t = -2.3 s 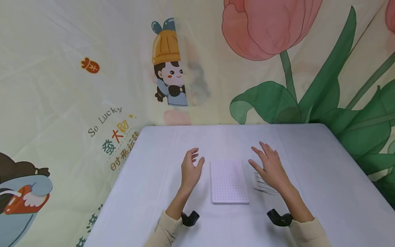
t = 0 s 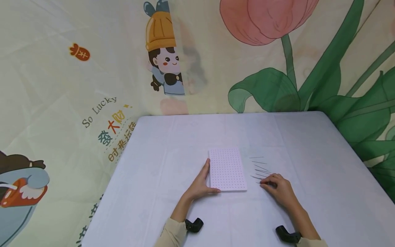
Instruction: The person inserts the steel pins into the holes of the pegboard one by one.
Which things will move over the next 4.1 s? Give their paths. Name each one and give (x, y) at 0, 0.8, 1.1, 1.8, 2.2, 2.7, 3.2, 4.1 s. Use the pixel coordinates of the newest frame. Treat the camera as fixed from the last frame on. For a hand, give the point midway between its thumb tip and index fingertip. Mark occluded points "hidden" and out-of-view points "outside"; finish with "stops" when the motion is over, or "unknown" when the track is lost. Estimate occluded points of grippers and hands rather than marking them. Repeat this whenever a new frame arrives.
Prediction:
thin steel pin: (260, 183) (260, 185) (261, 180) (247, 176) (219, 168) (211, 168) stops
right hand: (261, 185) (261, 186) (262, 182) (247, 173) (219, 165) (211, 166) stops

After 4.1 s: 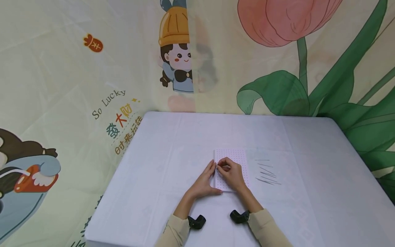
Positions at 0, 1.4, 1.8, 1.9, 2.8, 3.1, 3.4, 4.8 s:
right hand: (216, 166) (256, 178) (260, 181) (260, 181) (262, 184) (262, 185) stops

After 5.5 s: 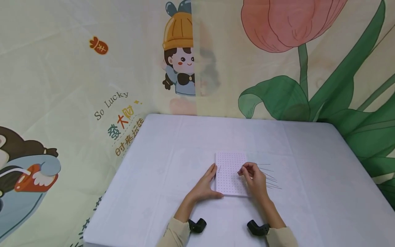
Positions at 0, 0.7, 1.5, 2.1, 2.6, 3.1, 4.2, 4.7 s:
thin steel pin: (238, 173) (219, 168) stops
right hand: (242, 168) (220, 165) (218, 167) (218, 167) (218, 166) (223, 166) (269, 188) (267, 189)

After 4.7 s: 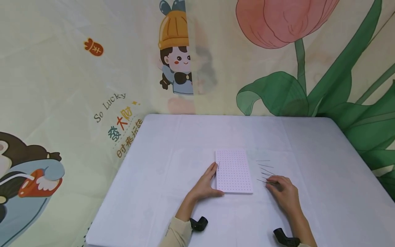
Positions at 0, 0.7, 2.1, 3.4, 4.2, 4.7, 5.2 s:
thin steel pin: (263, 181) (263, 181) (262, 184) (220, 163) stops
right hand: (267, 184) (265, 183) (262, 184) (220, 159) (217, 162) stops

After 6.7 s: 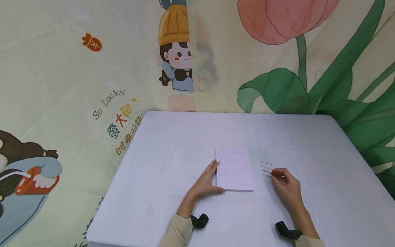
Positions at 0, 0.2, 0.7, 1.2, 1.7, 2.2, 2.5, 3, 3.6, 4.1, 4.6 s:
thin steel pin: hidden hidden hidden (273, 178) (273, 180) (270, 176) (262, 167) (234, 162) (219, 159) stops
right hand: (271, 175) (270, 177) (270, 176) (274, 180) (276, 183) (272, 177) (263, 168) (235, 158) (219, 155) stops

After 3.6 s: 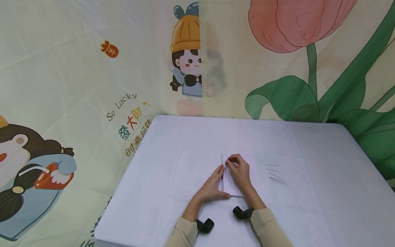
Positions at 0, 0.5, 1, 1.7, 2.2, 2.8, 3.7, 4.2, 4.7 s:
right hand: (226, 160) (225, 162) (225, 162) (224, 162) (225, 161) (233, 158) (280, 178) (281, 179) (280, 182)

